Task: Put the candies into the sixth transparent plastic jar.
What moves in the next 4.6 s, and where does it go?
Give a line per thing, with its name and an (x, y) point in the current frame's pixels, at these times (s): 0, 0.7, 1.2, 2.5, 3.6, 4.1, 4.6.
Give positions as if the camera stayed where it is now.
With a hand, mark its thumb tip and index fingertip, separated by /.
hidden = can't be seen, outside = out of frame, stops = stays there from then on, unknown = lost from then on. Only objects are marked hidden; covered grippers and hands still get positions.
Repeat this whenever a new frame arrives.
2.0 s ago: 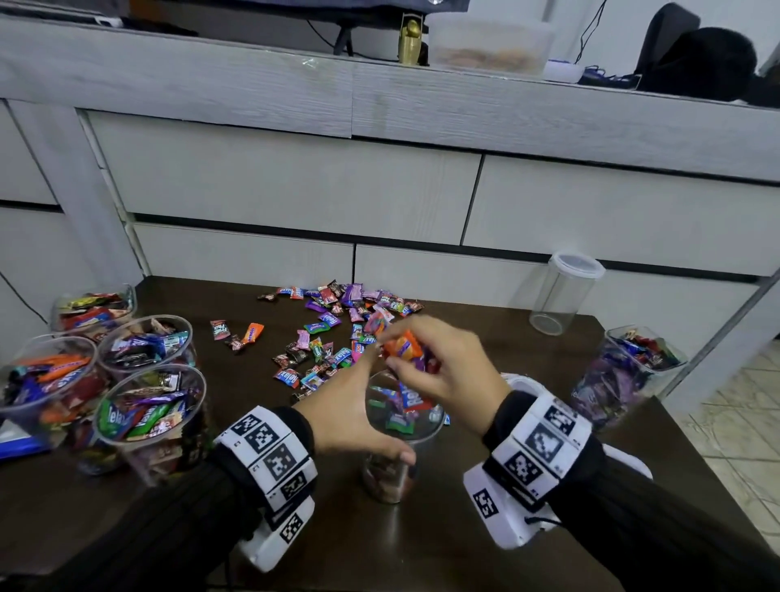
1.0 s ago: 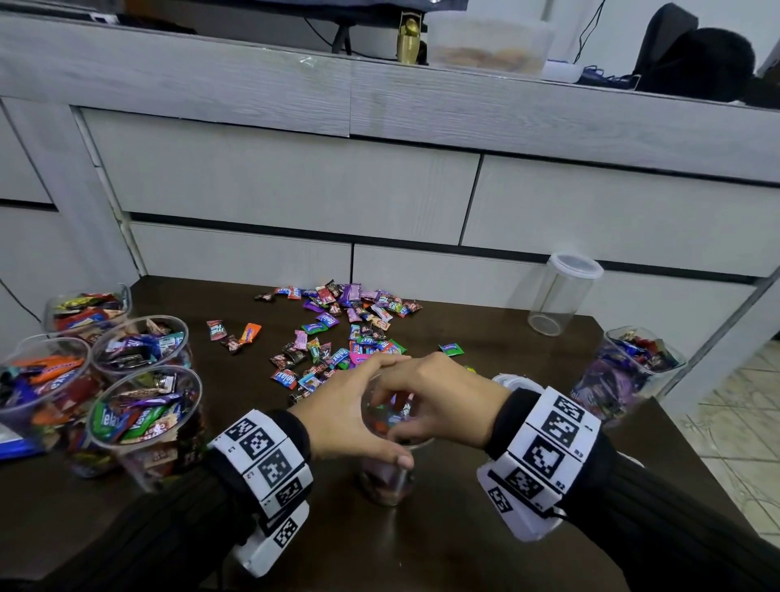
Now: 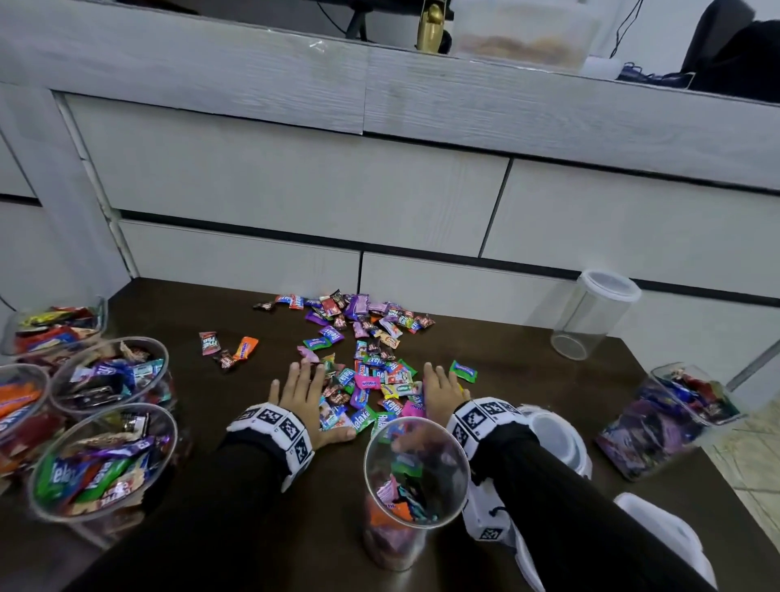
handful of mixed wrapped candies: (341, 397) (369, 399) (362, 393) (432, 454) (428, 455) (415, 466) hidden
handful of red and blue candies: (396, 393) (387, 403) (405, 392) (448, 368) (451, 368) (433, 338) (418, 414)
left hand: (353, 431)/(318, 365) (380, 422)/(376, 366) (374, 403)/(351, 378) (438, 465)/(441, 418) (460, 468)/(447, 427) (426, 541)/(432, 400) (438, 535)/(438, 443)
right hand: (418, 395)/(430, 360) (378, 425)/(380, 377) (399, 399)/(402, 380) (426, 379)/(432, 367) (430, 380)/(436, 367) (407, 341)/(421, 331) (393, 428)/(403, 401)

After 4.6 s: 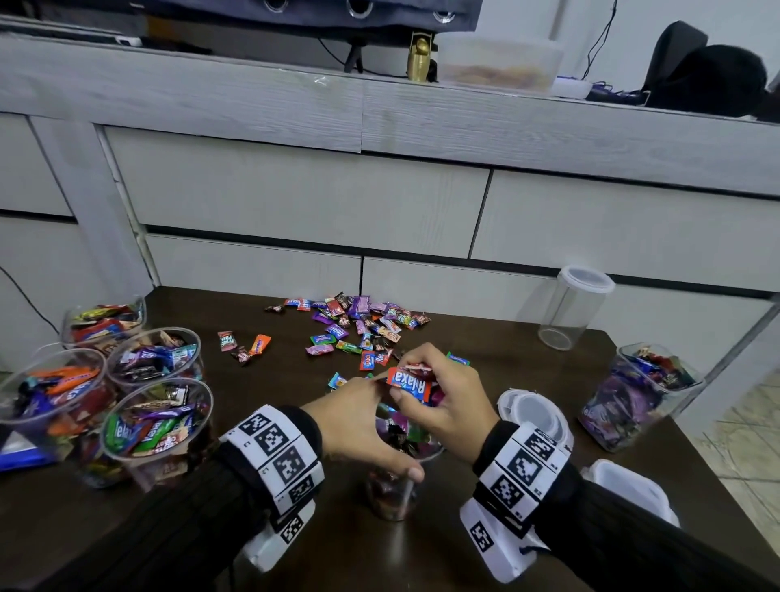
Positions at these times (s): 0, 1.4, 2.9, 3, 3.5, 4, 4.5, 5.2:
handful of red and blue candies: (412, 383) (402, 440) stops
few orange and brown candies: (244, 345) (244, 345) (262, 322) (293, 319) hidden hidden hidden hidden
handful of candies with green wrappers: hidden hidden (376, 395) (376, 395) (380, 390) (380, 384) (365, 337) (433, 352)
handful of multicolored candies: hidden hidden hidden hidden hidden (396, 389) (426, 349) (458, 341)
left hand: (428, 469)/(430, 407) (409, 398)/(416, 362) (304, 332)/(260, 328) (324, 332)/(289, 321) (378, 428)/(376, 355) (379, 390)/(374, 368) (372, 342)/(361, 339) (441, 360)/(427, 343)
right hand: (390, 391)/(398, 370) (423, 361)/(422, 360) (388, 378)/(430, 339) (373, 381)/(405, 336) (379, 411)/(385, 346) (389, 393)/(384, 368) (417, 351)/(415, 338) (445, 345)/(440, 328)

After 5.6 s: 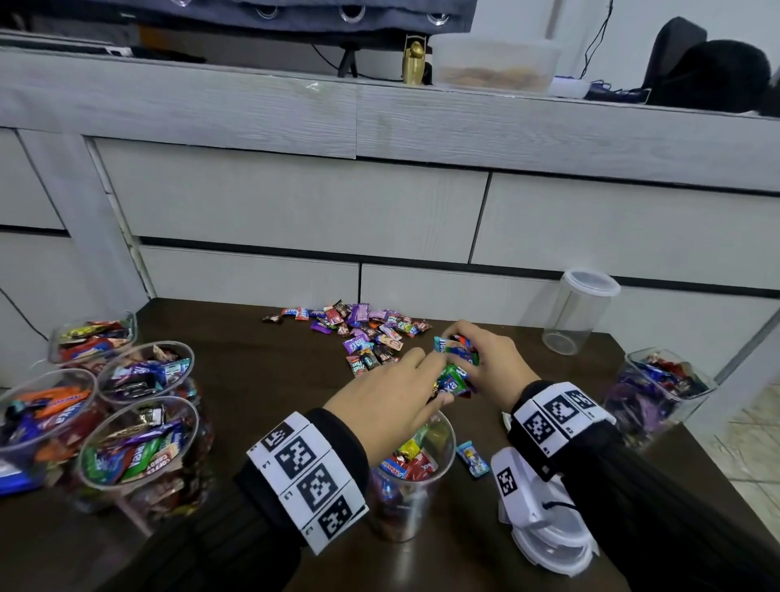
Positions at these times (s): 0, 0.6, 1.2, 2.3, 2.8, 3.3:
open clear plastic jar: (406, 478) (406, 478) (406, 478) (398, 467) (398, 460) (399, 458)
handful of candies with green wrappers: (450, 381) (450, 406) (424, 445) (396, 449) hidden hidden
handful of multicolored candies: (458, 349) (453, 352) (460, 358) (402, 405) (403, 417) (394, 424)
left hand: (450, 393)/(440, 368) (453, 419)/(436, 403) (437, 458)/(440, 434) (403, 496)/(413, 433) (399, 489)/(407, 403) (399, 484)/(406, 397)
right hand: (441, 355)/(440, 339) (438, 354)/(440, 340) (443, 353)/(444, 337) (381, 403)/(378, 387) (384, 435)/(377, 408) (371, 437)/(382, 405)

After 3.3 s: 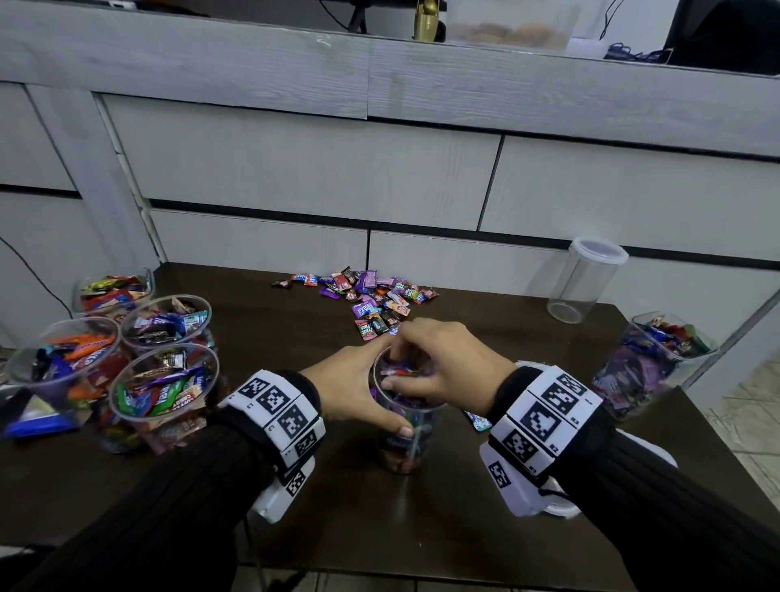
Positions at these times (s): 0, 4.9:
open clear plastic jar: (406, 413) (422, 395)
handful of multicolored candies: (405, 372) (419, 380)
left hand: (408, 429)/(415, 352) (332, 484)/(327, 427)
right hand: (383, 384)/(393, 355) outside

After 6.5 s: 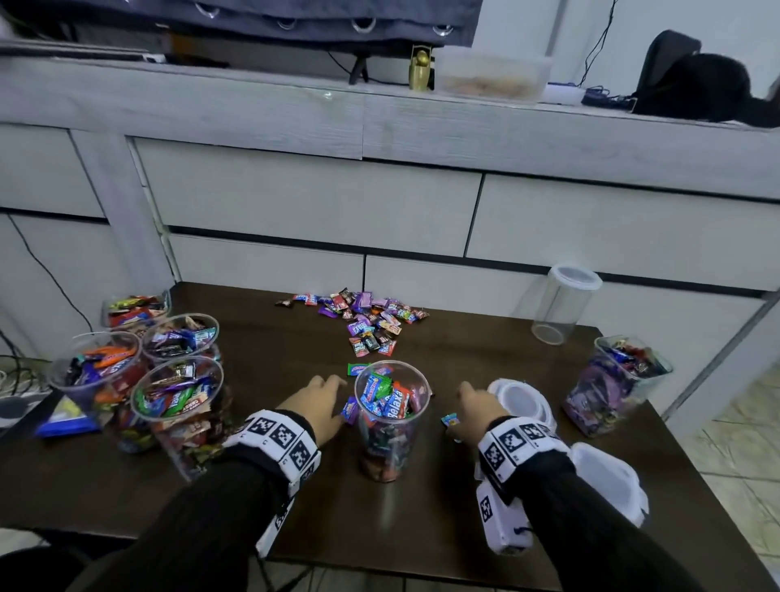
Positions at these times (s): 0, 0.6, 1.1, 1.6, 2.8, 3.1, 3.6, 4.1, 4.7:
purple wrapped candy: (350, 410) (359, 392) hidden hidden hidden hidden hidden hidden hidden
handful of dark and red candies: (372, 344) (372, 344) (372, 344) (384, 341) (351, 322) (389, 360) (384, 381) hidden hidden
handful of blue, purple and green candies: hidden (370, 370) (380, 377) hidden (435, 340) (436, 324) (415, 331) (374, 371) (380, 367)
left hand: (346, 416)/(344, 384) (352, 398)/(351, 357) (366, 377)/(372, 373) (379, 359)/(394, 338) (356, 324)/(355, 318) (395, 365)/(402, 357) (412, 399)/(393, 353) (395, 434)/(396, 352) (396, 434)/(390, 367)
right hand: (450, 426)/(460, 397) (420, 383)/(430, 372) (396, 390)/(390, 371) (385, 393)/(376, 382) (439, 351)/(427, 345) (436, 339)/(425, 328) (414, 349)/(402, 338) (388, 386)/(367, 350) (374, 406)/(369, 358)

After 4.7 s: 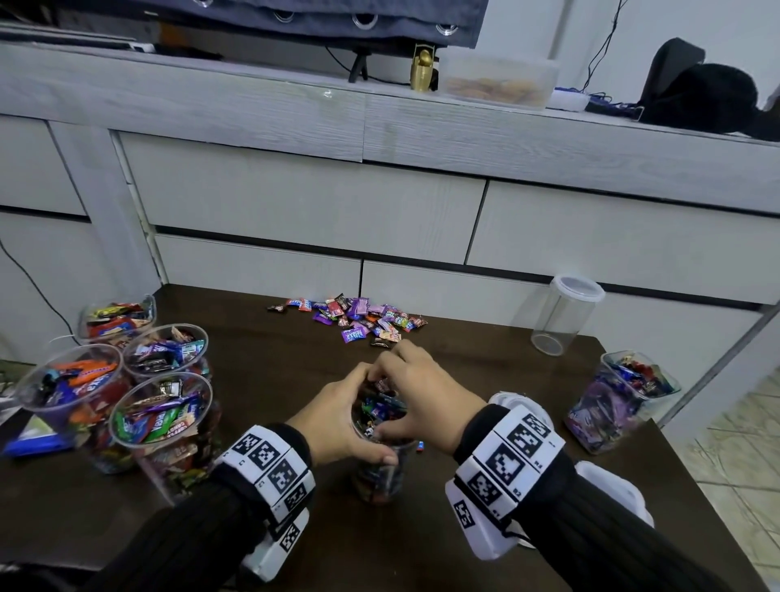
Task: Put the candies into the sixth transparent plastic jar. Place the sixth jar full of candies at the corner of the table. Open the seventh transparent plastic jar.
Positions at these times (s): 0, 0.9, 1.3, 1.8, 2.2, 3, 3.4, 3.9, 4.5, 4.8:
open clear plastic jar: (381, 442) (382, 440) (399, 424) (528, 337) (553, 360) (562, 351) stops
clear plastic jar with white lid: (565, 315) (565, 315) (565, 315) (565, 315) (565, 315) (554, 303) (547, 303) (500, 268) (398, 433) (395, 437)
left hand: (398, 460)/(391, 385) (392, 469)/(391, 387) (407, 448)/(402, 348) (375, 429)/(363, 395) (376, 431)/(362, 395) (377, 419)/(365, 395) (379, 420)/(366, 395) (377, 418)/(365, 394) (361, 371)/(369, 365) (401, 473)/(395, 384)
right hand: (375, 428)/(369, 376) (361, 439)/(369, 385) (388, 427)/(403, 355) (515, 327)/(547, 293) (547, 329)/(572, 320) (560, 291)/(576, 288) (543, 300)/(567, 286) (501, 271)/(517, 239) (407, 447)/(395, 387) (405, 447)/(389, 375)

